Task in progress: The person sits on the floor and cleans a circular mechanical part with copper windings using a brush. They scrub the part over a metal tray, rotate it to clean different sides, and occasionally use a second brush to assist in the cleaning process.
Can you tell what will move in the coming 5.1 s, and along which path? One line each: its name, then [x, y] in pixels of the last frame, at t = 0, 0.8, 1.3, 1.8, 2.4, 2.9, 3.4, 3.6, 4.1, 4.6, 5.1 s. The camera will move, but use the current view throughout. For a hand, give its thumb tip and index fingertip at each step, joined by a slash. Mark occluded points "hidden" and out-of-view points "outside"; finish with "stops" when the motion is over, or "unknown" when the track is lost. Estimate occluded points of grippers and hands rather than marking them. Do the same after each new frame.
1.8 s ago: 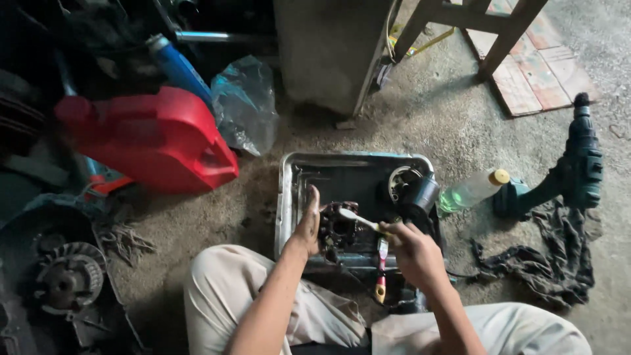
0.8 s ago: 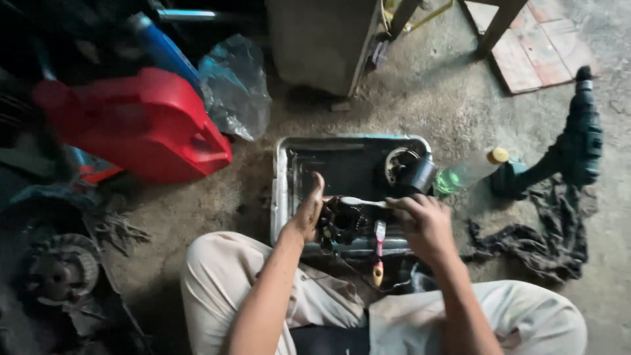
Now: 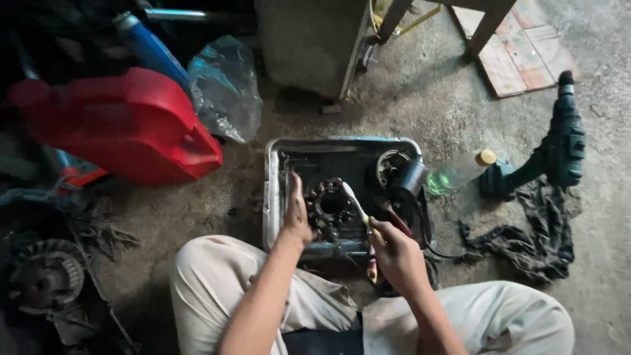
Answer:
circular stator with copper windings: [331, 205] [321, 199] [332, 197] [326, 195] [318, 202] [316, 194] [321, 197] [325, 195] [331, 192] stops
yellow and white toothbrush: [364, 216] [351, 230] [356, 212] [356, 223] [348, 227] [349, 237] [337, 250] [342, 236] [350, 213] [362, 217] [349, 226]
left hand: [290, 174]/[312, 177] [290, 185]/[314, 177] [299, 181]/[320, 183] [294, 181]/[313, 175] [290, 191]/[310, 179] [283, 186]/[307, 171] [287, 185]/[312, 175] [292, 182]/[313, 171] [300, 177]/[325, 175] [297, 172]/[332, 172] [302, 173]/[331, 169]
right hand: [374, 229]/[374, 217] [356, 252]/[358, 239] [353, 236]/[359, 231] [353, 249]/[360, 235] [339, 263]/[352, 244] [340, 269]/[343, 260] [332, 275]/[340, 263] [341, 256]/[348, 256] [354, 247]/[359, 235] [373, 239]/[374, 228] [357, 254]/[356, 244]

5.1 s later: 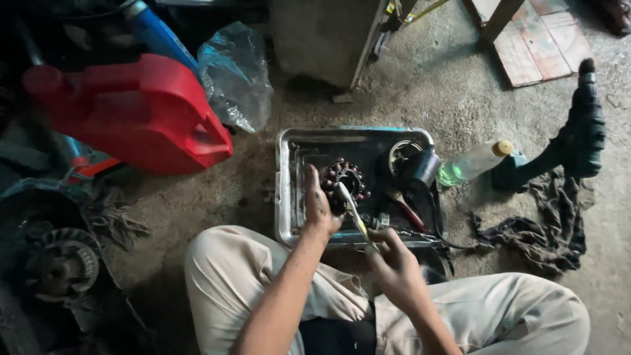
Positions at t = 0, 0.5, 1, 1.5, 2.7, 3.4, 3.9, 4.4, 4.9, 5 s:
yellow and white toothbrush: [358, 219] [358, 239] [355, 226] [345, 219] [354, 236] [353, 229] [348, 228] [354, 229] [352, 222] [350, 221]
left hand: [310, 165]/[339, 161] [306, 165]/[341, 160] [307, 169]/[334, 161] [307, 167]/[336, 165] [305, 165]/[341, 159] [310, 169]/[330, 159] [307, 162]/[326, 151] [319, 157]/[348, 157] [324, 163]/[352, 163] [323, 160]/[334, 173]
right hand: [366, 248]/[365, 237] [364, 266]/[366, 250] [361, 253]/[365, 241] [353, 254]/[357, 245] [362, 264]/[364, 248] [359, 267]/[361, 240] [350, 265]/[354, 243] [358, 255]/[359, 235] stops

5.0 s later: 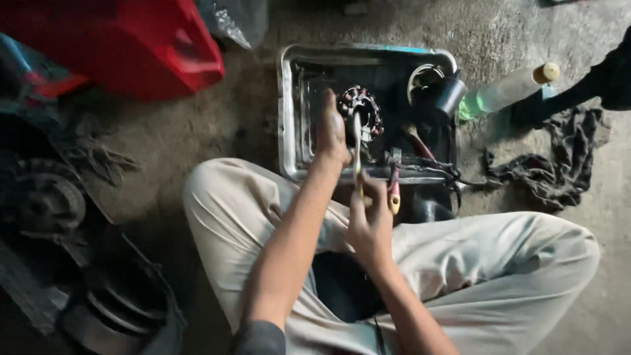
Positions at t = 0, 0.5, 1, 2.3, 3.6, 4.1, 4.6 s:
circular stator with copper windings: [360, 114] [358, 105] [351, 112] [356, 123] [379, 140] [370, 147] [372, 151]
yellow and white toothbrush: [358, 164] [354, 169] [359, 187] [380, 169] [415, 157] [429, 158] [428, 147]
left hand: [326, 92]/[336, 109] [327, 102]/[352, 98] [317, 96]/[343, 87] [323, 105]/[347, 95] [360, 104]/[386, 106] [341, 98]/[389, 119] [352, 102]/[392, 127]
right hand: [360, 198]/[366, 179] [352, 192]/[358, 177] [367, 214]/[372, 200] [361, 212]/[372, 196] [409, 196]/[412, 180] [446, 179]/[443, 167] [435, 159]/[432, 157]

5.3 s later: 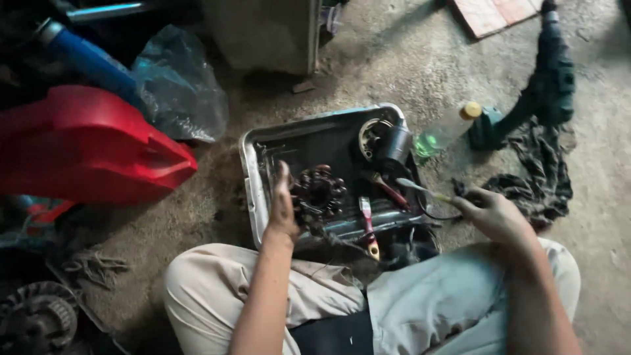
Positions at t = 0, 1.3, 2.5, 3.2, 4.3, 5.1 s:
yellow and white toothbrush: [434, 194] [419, 198] stops
red paintbrush with yellow handle tip: [369, 228] [366, 200] [353, 193] [367, 178] [374, 182] [366, 186]
left hand: [281, 160]/[327, 168] [280, 168]/[321, 169] [289, 164]/[321, 166] [295, 166]/[324, 171] [294, 169]/[321, 177] [304, 169]/[323, 177]
right hand: [451, 198]/[455, 196] [376, 214]/[361, 203] [345, 186]/[347, 182] [350, 181]/[351, 178] [360, 177]/[364, 175] [351, 181]/[356, 179]

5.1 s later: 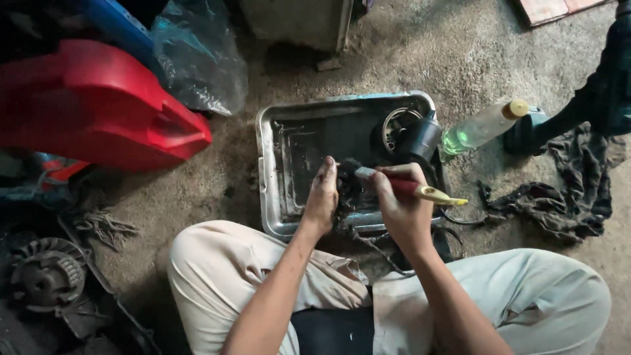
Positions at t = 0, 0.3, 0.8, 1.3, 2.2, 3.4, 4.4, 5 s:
circular stator with copper windings: [347, 189] [344, 188] [347, 189] [333, 183] [337, 187] [340, 192] [348, 189] [342, 181]
red paintbrush with yellow handle tip: [394, 183] [391, 184] [396, 181] [442, 175] [381, 198] [366, 216] [397, 186] [415, 174]
left hand: [328, 159]/[347, 168] [323, 160]/[339, 161] [330, 164]/[339, 162] [304, 156]/[328, 160] [321, 160]/[333, 159] [318, 160]/[347, 171] [325, 173]/[338, 162] [317, 154]/[337, 159]
right hand: [378, 176]/[384, 175] [376, 177]/[382, 176] [380, 176]/[385, 175] [432, 166]/[435, 168] [366, 188]/[373, 185] [351, 209]/[357, 203] [380, 180]/[384, 175] [402, 159]/[402, 162]

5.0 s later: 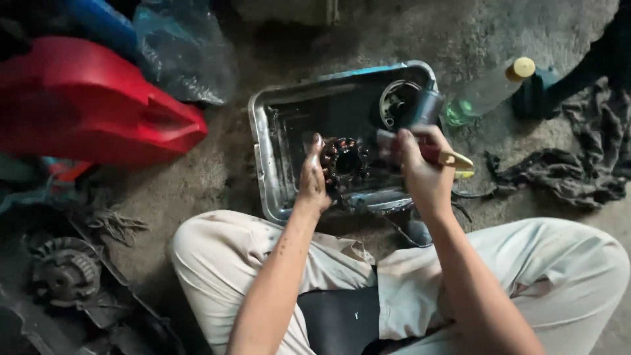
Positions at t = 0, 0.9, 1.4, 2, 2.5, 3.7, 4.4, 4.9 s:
circular stator with copper windings: [345, 163] [333, 173] [331, 170] [332, 168] [320, 160] [327, 155] stops
red paintbrush with yellow handle tip: [419, 150] [394, 169] [403, 157] [401, 154] [405, 165] [390, 175] [392, 170] [414, 157]
left hand: [316, 137]/[338, 141] [312, 145]/[333, 151] [306, 144]/[316, 155] [304, 146]/[312, 154] [293, 144]/[308, 141] [298, 143]/[312, 143] [298, 137]/[309, 142] [300, 135]/[318, 132]
right hand: [403, 134]/[404, 138] [378, 173]/[378, 168] [387, 156]/[388, 155] [386, 152]/[387, 157] [382, 162]/[388, 168] [372, 172]/[374, 171] [377, 168]/[380, 166] [393, 147]/[397, 147]

